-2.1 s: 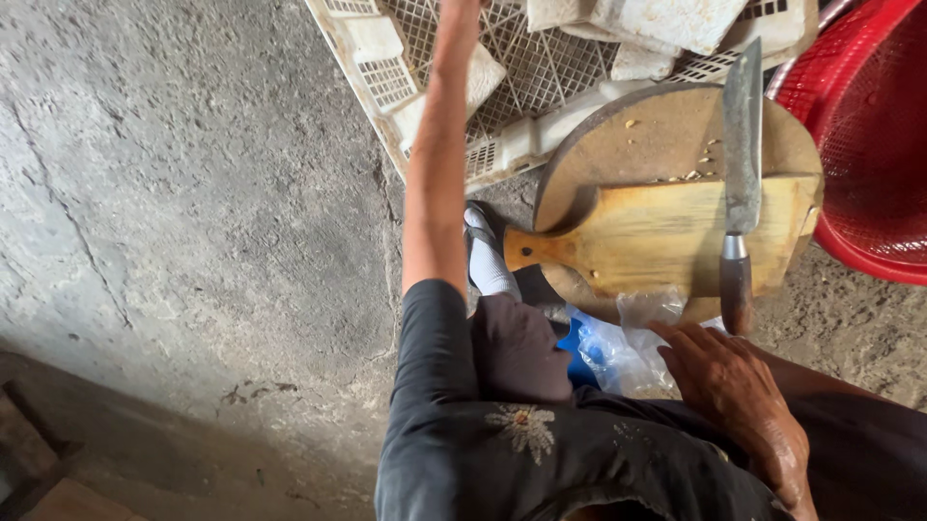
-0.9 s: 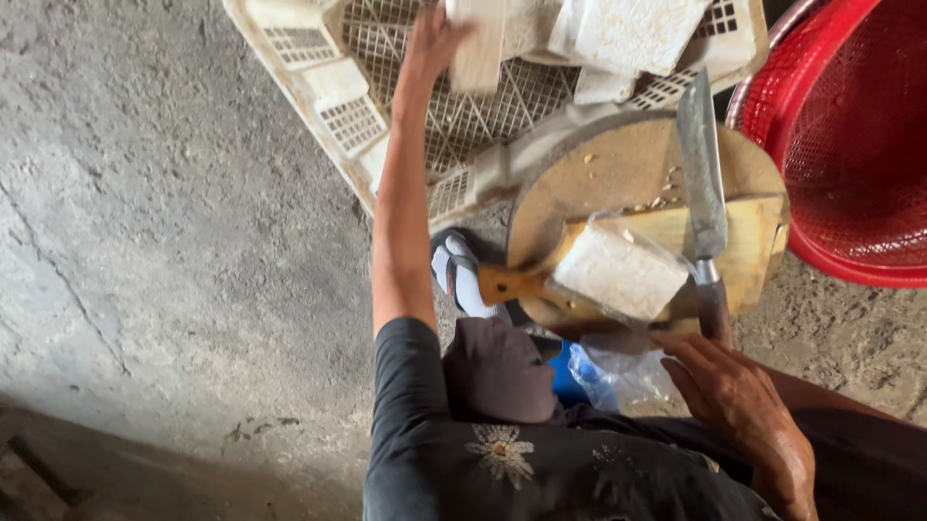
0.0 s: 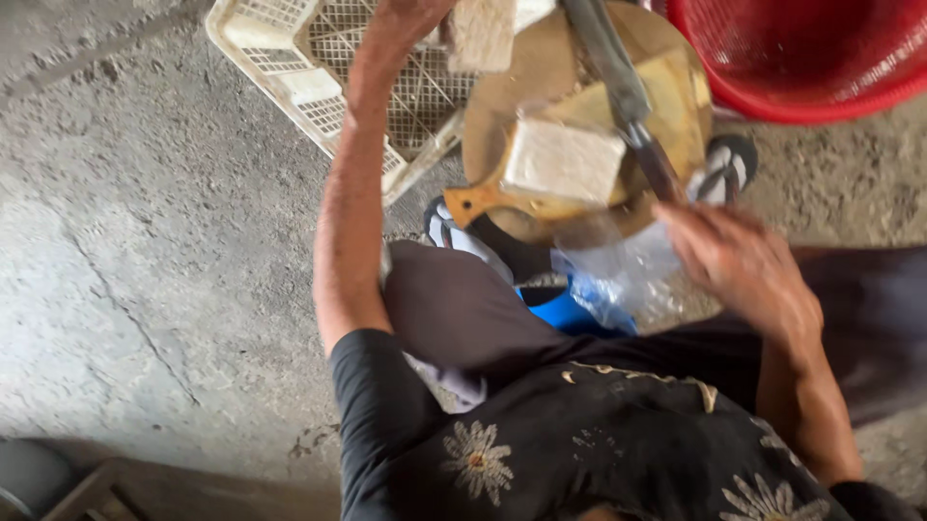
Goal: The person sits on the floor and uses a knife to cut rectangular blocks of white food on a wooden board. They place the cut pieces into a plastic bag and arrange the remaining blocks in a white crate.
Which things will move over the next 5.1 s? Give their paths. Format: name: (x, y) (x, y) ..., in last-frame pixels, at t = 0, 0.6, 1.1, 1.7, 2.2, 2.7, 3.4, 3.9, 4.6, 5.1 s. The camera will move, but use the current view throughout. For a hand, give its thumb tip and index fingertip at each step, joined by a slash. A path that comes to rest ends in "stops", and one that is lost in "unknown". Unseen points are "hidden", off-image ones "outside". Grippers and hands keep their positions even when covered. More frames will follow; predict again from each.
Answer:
large knife with wooden handle: (626, 98) (626, 98) (626, 98) (626, 98) (626, 98) (626, 98) (627, 75) (628, 57) (668, 142) (644, 213)
white tempeh block: hidden hidden (527, 161) (625, 171) (634, 130) (669, 160) (567, 132) (501, 168) (531, 94) (528, 132)
white tempeh block: (482, 32) (565, 88) (546, 103) (507, 135) (507, 135) (507, 135) hidden hidden hidden hidden
clear plastic wrapper: hidden hidden (530, 161) (659, 186) (679, 146) (732, 178) (568, 128) (501, 168) (531, 94) (532, 128)
left hand: outside (514, 45)/(518, 53) (500, 139)/(485, 87) (588, 188)/(575, 87) (594, 171)/(587, 59) (622, 189)/(619, 74) (471, 119)/(609, 80) (424, 137)/(535, 96) (486, 67)/outside (405, 85)/(474, 26)
right hand: (673, 241)/(660, 208) (698, 251)/(695, 228) (715, 221)/(715, 215) (606, 226)/(594, 212) (765, 299)/(731, 264) (786, 185)/(780, 177) (570, 351)/(556, 327) (642, 168)/(635, 124) (725, 310)/(745, 274) (696, 336)/(703, 313)

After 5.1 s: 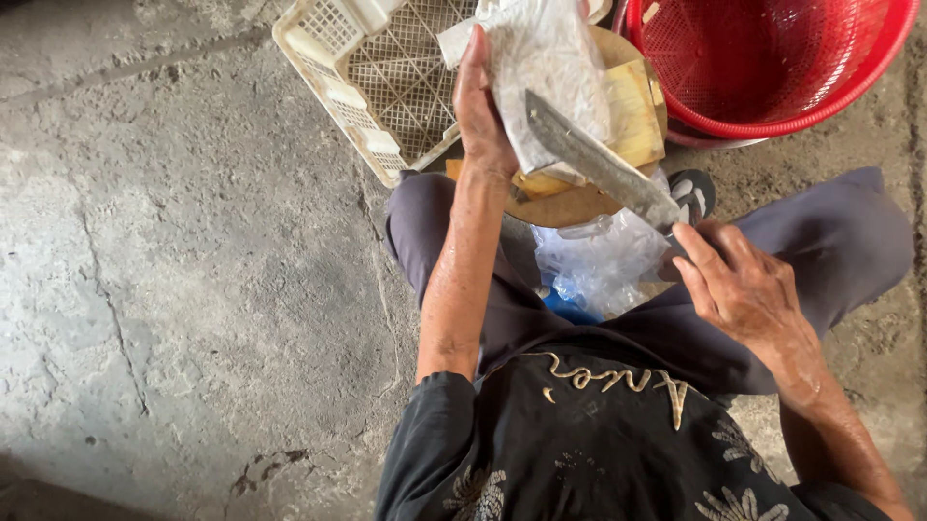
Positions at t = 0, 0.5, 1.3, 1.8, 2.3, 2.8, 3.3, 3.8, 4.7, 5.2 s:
large knife with wooden handle: (626, 185) (609, 178) (560, 116) (665, 6) (622, 161) (600, 70) (654, 96) (623, 96) (688, 127) (688, 127)
white tempeh block: (547, 87) (516, 79) (513, 78) (535, 87) (522, 88) (554, 102) (532, 106) (552, 107) (618, 149) (651, 147)
clear plastic wrapper: (550, 84) (519, 76) (513, 75) (535, 81) (526, 80) (555, 99) (538, 100) (555, 104) (623, 139) (667, 133)
left hand: (474, 37)/(517, 18) (440, 31)/(509, 11) (457, 47)/(477, 2) (478, 47)/(521, 29) (468, 41)/(520, 11) (524, 54)/(542, 57) (469, 46)/(527, 33) (489, 56)/(537, 40) (577, 152)/(631, 91) (623, 159)/(625, 96)
right hand: (678, 257)/(680, 220) (661, 254)/(661, 218) (602, 204)/(610, 159) (657, 91)/(678, 45) (667, 251)/(673, 216) (634, 163)/(642, 119) (683, 208)/(700, 162) (628, 169)/(634, 134) (666, 106)/(664, 120) (701, 51)/(699, 60)

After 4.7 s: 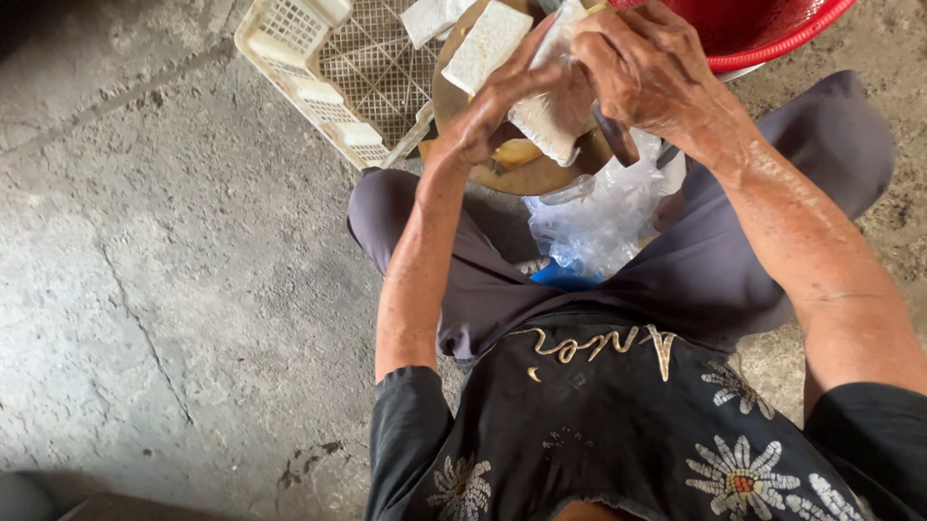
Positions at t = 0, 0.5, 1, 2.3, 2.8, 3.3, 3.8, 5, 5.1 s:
white tempeh block: (556, 98) (599, 92) (583, 75) (540, 64) (525, 28) (500, 24) (513, 33) (413, 30) (346, 39)
clear plastic wrapper: (559, 87) (612, 74) (613, 27) (545, 11) (580, 16) outside outside (617, 47) (618, 54)
left hand: (506, 108)/(559, 37) (568, 109)/(569, 44) (548, 108)/(557, 44) (521, 93)/(522, 37) (504, 50)/(519, 20) (466, 49)/(501, 9) (491, 78)/(497, 29) (387, 60)/(405, 34) (326, 69)/(324, 46)
right hand: (599, 45)/(599, 60) outside outside outside (575, 35)/(579, 50) (583, 2)/outside outside unknown

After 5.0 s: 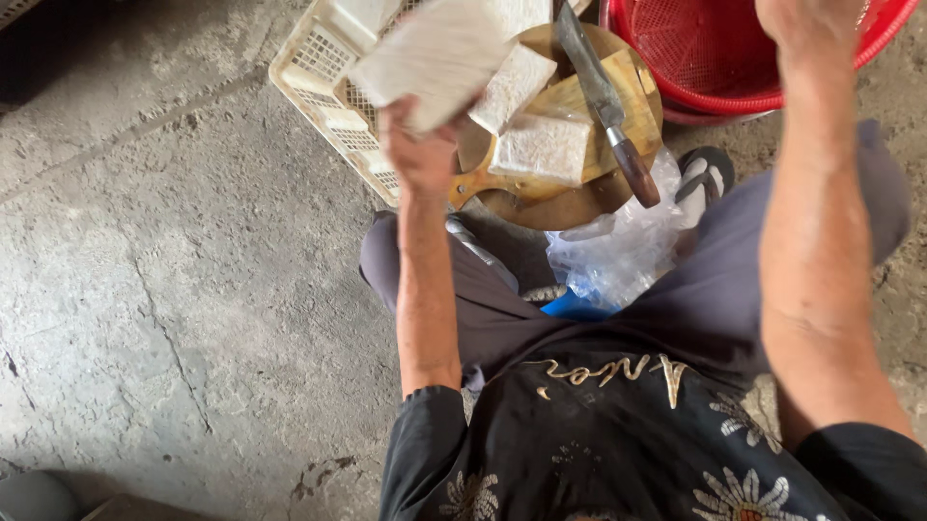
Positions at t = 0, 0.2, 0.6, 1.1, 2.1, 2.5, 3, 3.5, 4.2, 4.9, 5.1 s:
white tempeh block: (432, 61) (366, 69) (429, 53) hidden hidden hidden hidden hidden hidden hidden hidden
white tempeh block: (542, 148) (542, 148) (542, 148) (542, 148) (542, 148) (569, 132) (573, 144) (560, 155) (564, 138) (539, 95) (447, 95)
clear plastic wrapper: (542, 143) (542, 143) (542, 143) (542, 143) (542, 143) (562, 129) (568, 142) (558, 153) (558, 140) (535, 101) (451, 102)
left hand: (405, 92)/(423, 63) (345, 100)/(344, 74) (440, 56)/(431, 32) (494, 58)/(479, 38) (510, 86)/(497, 46) (511, 132)/(491, 113) (541, 151)/(550, 104) (534, 151)/(530, 117) (539, 146)/(521, 114) (501, 89)/(528, 64) (475, 89)/(524, 89)

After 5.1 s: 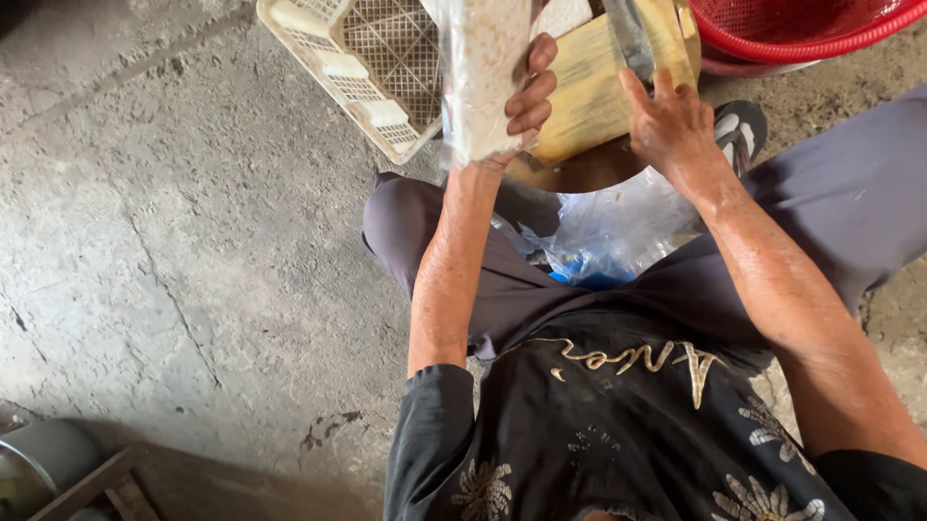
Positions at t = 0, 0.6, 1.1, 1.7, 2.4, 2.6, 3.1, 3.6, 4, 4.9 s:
large knife with wooden handle: (633, 46) (603, 59) (571, 122) (531, 56) outside (560, 86) (561, 71) (564, 37) outside (621, 81)
white tempeh block: (487, 75) (491, 28) (453, 33) (468, 21) (484, 33) (436, 27) (463, 22) (495, 12) (528, 15) (578, 74)
clear plastic wrapper: (481, 78) (491, 28) (455, 33) (468, 21) (484, 34) (442, 26) (462, 22) (493, 7) (526, 9) (589, 69)
left hand: (484, 42)/(542, 42) (429, 16)/outside (387, 14)/outside (428, 9)/outside (421, 7)/outside (383, 13)/outside (413, 3)/outside outside (492, 4)/outside (544, 37)/(565, 20)
right hand: (637, 118)/(625, 71) (665, 167)/(662, 114) (646, 200)/(626, 166) (580, 156)/(572, 109) (634, 69)/(625, 17) (631, 179)/(619, 139) (620, 165)/(610, 124) (612, 138)/(605, 97) (628, 10)/outside (630, 75)/(635, 44)

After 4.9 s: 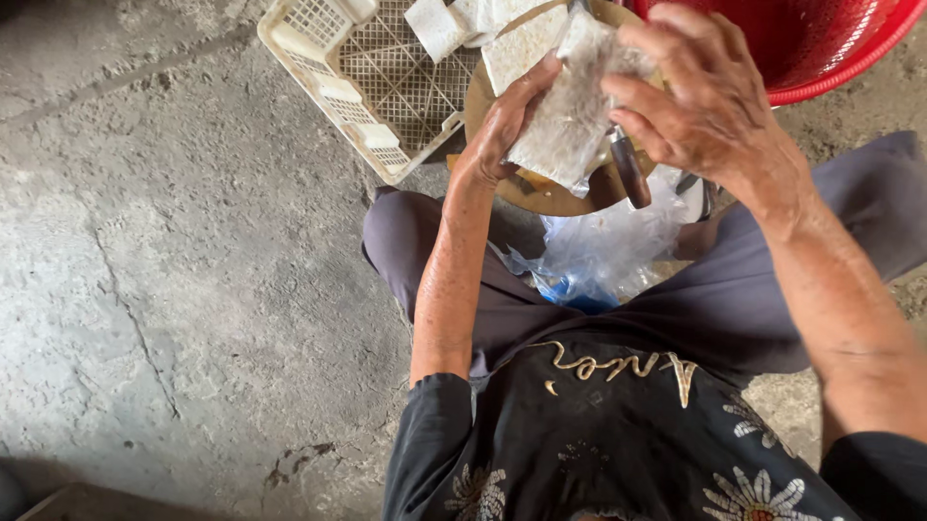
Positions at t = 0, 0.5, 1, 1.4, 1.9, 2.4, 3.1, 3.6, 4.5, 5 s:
white tempeh block: (572, 109) (584, 137) (585, 145) (591, 152) (624, 140) (592, 98) (608, 123) (589, 102) (578, 70) (606, 89)
clear plastic wrapper: (582, 104) (603, 120) (591, 138) (605, 139) (628, 122) (597, 88) (605, 109) (628, 79) (640, 55) (638, 62)
left hand: (540, 77)/(555, 65) (582, 125)/(581, 87) (579, 127)/(584, 91) (563, 144)/(603, 114) (600, 175)/(609, 103) (573, 142)/(569, 75) (580, 153)/(579, 96) (561, 84)/(585, 55) (554, 99)/(548, 53) (582, 132)/(600, 72)
right hand: (618, 112)/(622, 85) (627, 62)/(638, 65) (608, 146)/(611, 107) (615, 76)/(626, 84) (640, 43)/(652, 49) (674, 45)/(665, 64) (674, 68)/(644, 74) (633, 84)/(635, 103) (690, 23)/(681, 39) (669, 49)/(658, 50)

